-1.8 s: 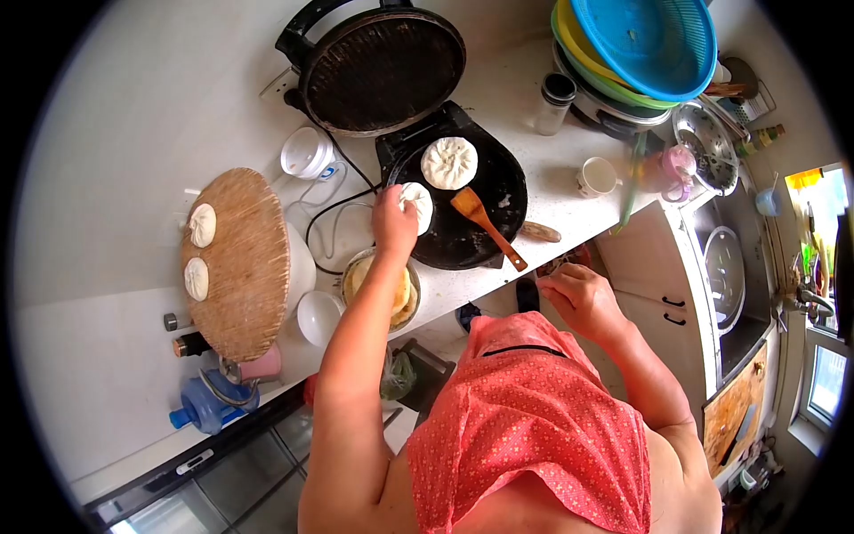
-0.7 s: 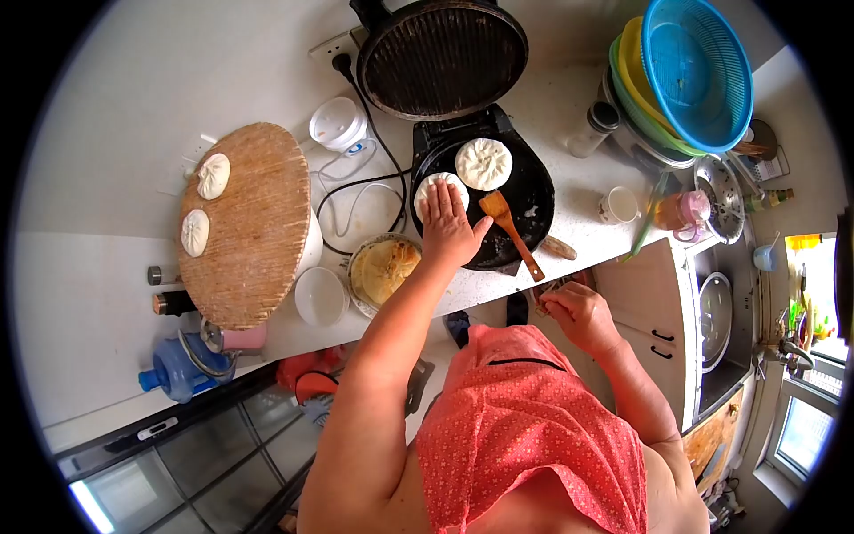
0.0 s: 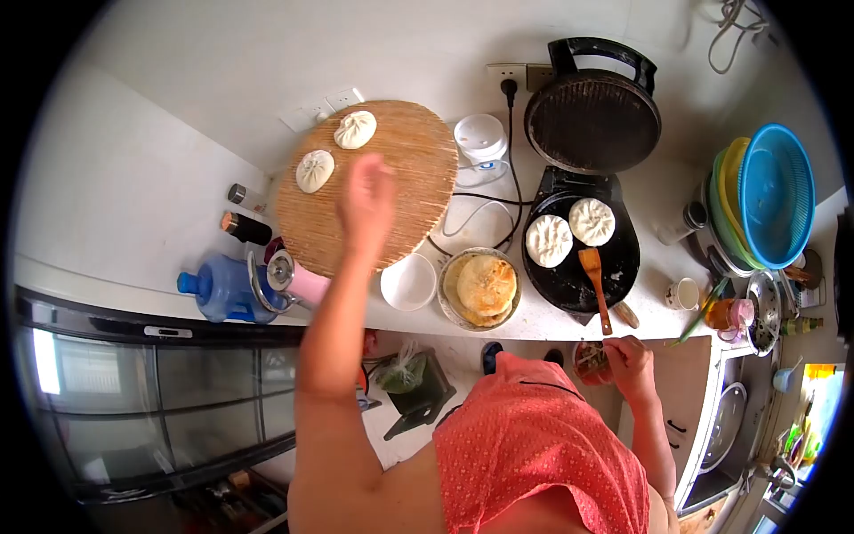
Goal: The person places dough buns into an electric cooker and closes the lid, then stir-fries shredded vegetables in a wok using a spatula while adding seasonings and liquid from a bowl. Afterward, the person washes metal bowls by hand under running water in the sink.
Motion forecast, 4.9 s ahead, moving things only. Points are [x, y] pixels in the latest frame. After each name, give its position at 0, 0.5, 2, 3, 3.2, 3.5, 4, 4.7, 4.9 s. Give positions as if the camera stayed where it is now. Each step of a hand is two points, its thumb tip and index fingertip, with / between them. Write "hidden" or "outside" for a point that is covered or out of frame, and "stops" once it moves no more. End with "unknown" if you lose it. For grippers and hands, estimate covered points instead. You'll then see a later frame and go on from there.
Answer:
white pleated dough bun: [315, 171] [320, 170] [386, 174] [616, 268] [617, 268] [620, 268] [622, 267] [615, 268] [615, 268]
wooden spatula: [598, 288] [598, 288] [615, 295] [675, 343] [671, 332] [666, 326] [666, 327] [659, 310] [650, 304]
left hand: [361, 163]/[349, 155] [313, 159]/[310, 167] [399, 168]/[398, 153] [619, 268]/[628, 242] [616, 276]/[623, 251] [615, 290]/[623, 260] [629, 305]/[632, 262] [623, 293]/[631, 250] [399, 132]/[392, 130]
right hand: [611, 351]/[609, 345] [594, 353]/[593, 348] [617, 322]/[614, 320] [670, 375]/[668, 371] [667, 367]/[668, 362] [662, 364]/[663, 358] [662, 364]/[664, 359] [660, 354]/[659, 347] [648, 346]/[646, 340]

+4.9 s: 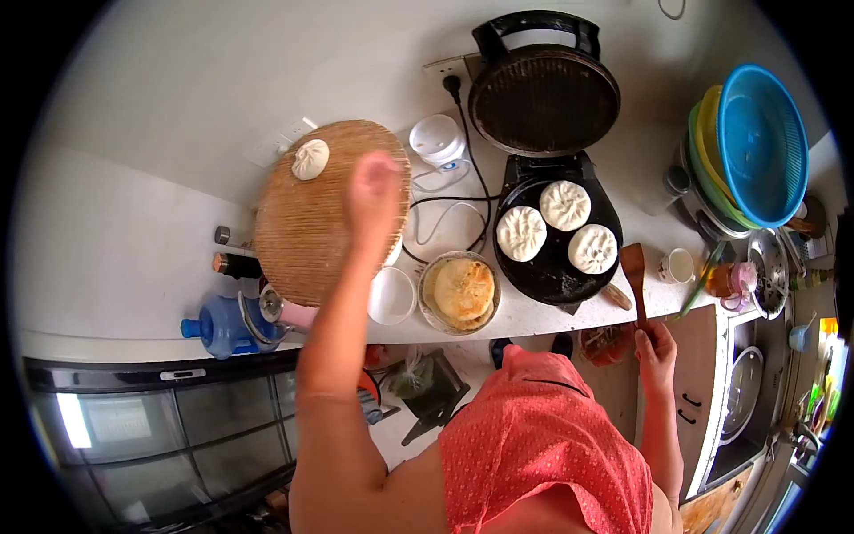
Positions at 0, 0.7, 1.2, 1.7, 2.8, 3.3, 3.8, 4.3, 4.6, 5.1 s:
white pleated dough bun: [311, 159] [318, 161] [335, 158] [393, 148] [563, 274] stops
wooden spatula: [638, 290] [629, 295] [633, 291] [644, 297] [661, 323] [646, 318] [615, 318] [607, 316] stops
left hand: [344, 160]/[339, 158] [313, 145]/[312, 153] [329, 150]/[330, 144] [412, 151]/[410, 133] [570, 306]/[571, 262] [576, 318]/[570, 266] [573, 316]/[569, 268] [543, 286]/[539, 260] [524, 264]/[529, 237] [515, 254]/[528, 229]
right hand: [639, 335]/[637, 329] [625, 335]/[625, 332] [625, 326]/[624, 322] [635, 341]/[636, 335] [655, 365]/[656, 359] [644, 360]/[645, 353] [617, 353]/[613, 350] [608, 346]/[602, 341] stops

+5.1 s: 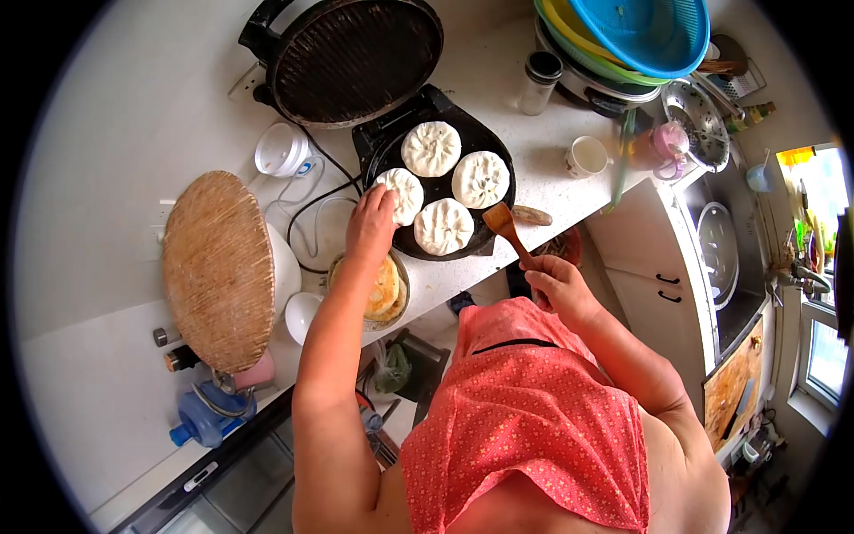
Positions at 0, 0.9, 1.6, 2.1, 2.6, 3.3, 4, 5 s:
wooden spatula: [514, 239] [521, 226] [574, 247] [576, 245] [588, 271] [618, 348] hidden [653, 394]
black electric cooker lid: [356, 60] [356, 60] [362, 67] [439, 161] [445, 178] [444, 183] [455, 166] [480, 184]
left hand: [393, 223]/[391, 192] [463, 211]/[456, 182] [280, 18]/[266, 20] [451, 279]/[456, 253] [467, 294]/[470, 270] [466, 282]/[467, 271] [418, 233]/[420, 213] [462, 283]/[468, 278]
right hand: [529, 275]/[522, 270] [545, 259]/[536, 259] [594, 285]/[587, 278] [598, 279]/[591, 271] [605, 306]/[600, 296] [620, 385]/[615, 378] unknown

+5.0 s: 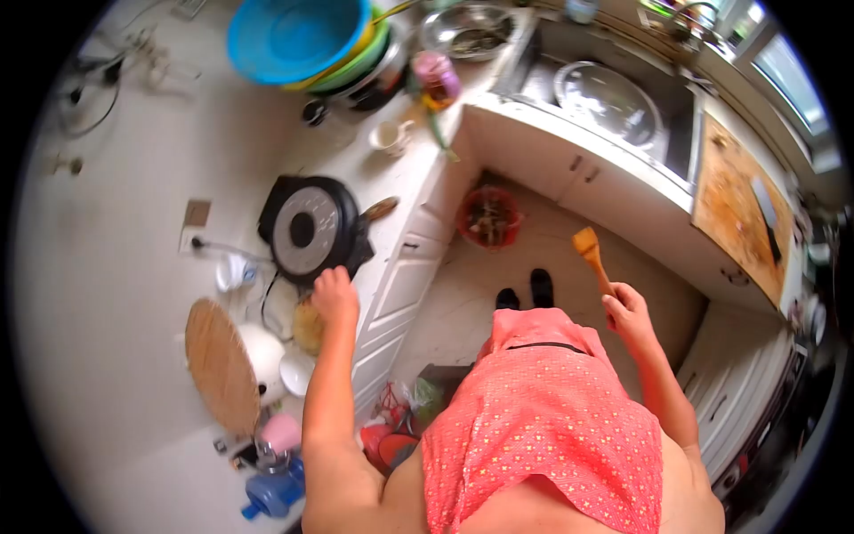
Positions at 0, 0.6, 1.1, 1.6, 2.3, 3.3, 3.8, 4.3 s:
wooden spatula: [598, 266] [680, 275] [715, 203] [728, 213] stops
left hand: [336, 296]/[330, 290] [382, 306]/[351, 283] [516, 344]/[503, 335] unknown
right hand: [595, 297]/[592, 293] [679, 298]/[674, 295] [711, 214]/[710, 206] [763, 313]/[769, 307] [803, 424]/[802, 423] [804, 423]/[803, 419] [809, 409]/[811, 403] unknown

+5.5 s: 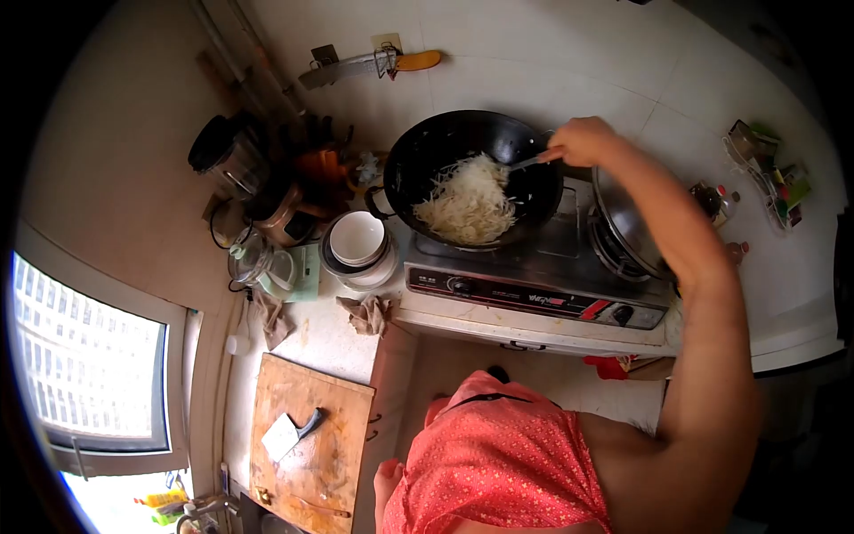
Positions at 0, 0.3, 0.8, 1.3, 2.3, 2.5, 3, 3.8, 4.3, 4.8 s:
metal spatula with wooden handle: [530, 162] [559, 169] [517, 169] [527, 197] [541, 166] [514, 169] [512, 187] [537, 238] stops
left hand: [397, 464]/[394, 461] [400, 464]/[395, 461] [393, 462]/[389, 459] [397, 459]/[394, 455] [398, 455]/[396, 452] [398, 456]/[396, 453] [397, 452]/[393, 447] [409, 418]/[408, 412] [467, 405]/[463, 402] [475, 399]/[471, 399]
right hand: [563, 156]/[551, 155] [600, 170]/[602, 170] [551, 180]/[542, 173] [544, 200]/[533, 191] [560, 167]/[544, 169] [573, 156]/[549, 161] [545, 200]/[533, 186] [621, 281]/[625, 253] [708, 342]/[713, 342] [704, 343]/[704, 340]

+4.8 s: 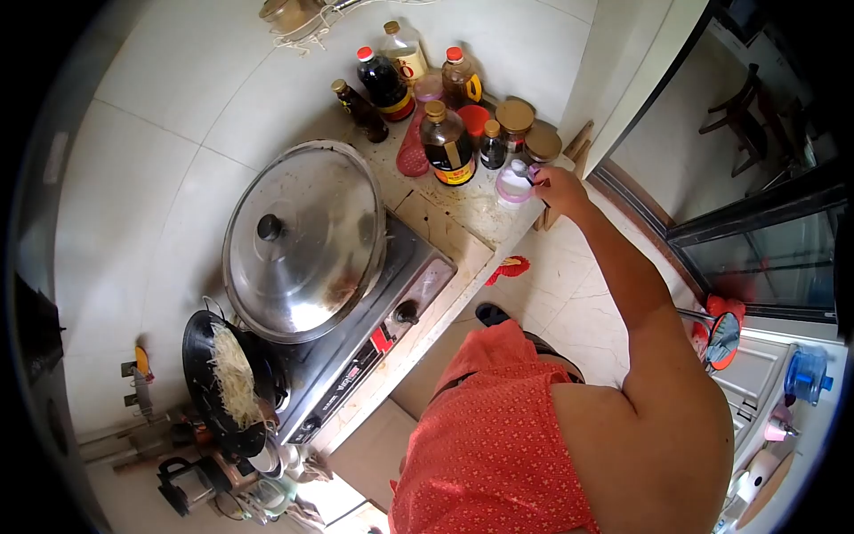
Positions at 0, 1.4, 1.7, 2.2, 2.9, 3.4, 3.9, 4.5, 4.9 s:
metal spatula with wooden handle: [266, 413] [266, 413] [266, 413] [266, 413] [266, 413] [266, 413] [266, 413] [266, 413] [248, 404]
small metal seasoning spoon: [524, 171] [516, 178] [343, 220] [169, 364] [468, 159] [516, 183] [525, 195] hidden hidden
left hand: [416, 448]/[416, 448] [412, 457]/[416, 460] [432, 476]/[439, 478] [467, 481]/[474, 480] [425, 463]/[431, 466] [421, 462]/[427, 466] [429, 472]/[436, 474] [430, 479]/[436, 482] [439, 484]/[447, 484]
right hand: [535, 190]/[533, 184] [536, 188]/[533, 184] [375, 208]/[372, 201] [174, 359]/[176, 351] [494, 172]/[493, 169] [532, 192]/[534, 189] [511, 172]/[512, 166] [293, 372]/[279, 346] [257, 408]/[252, 398]

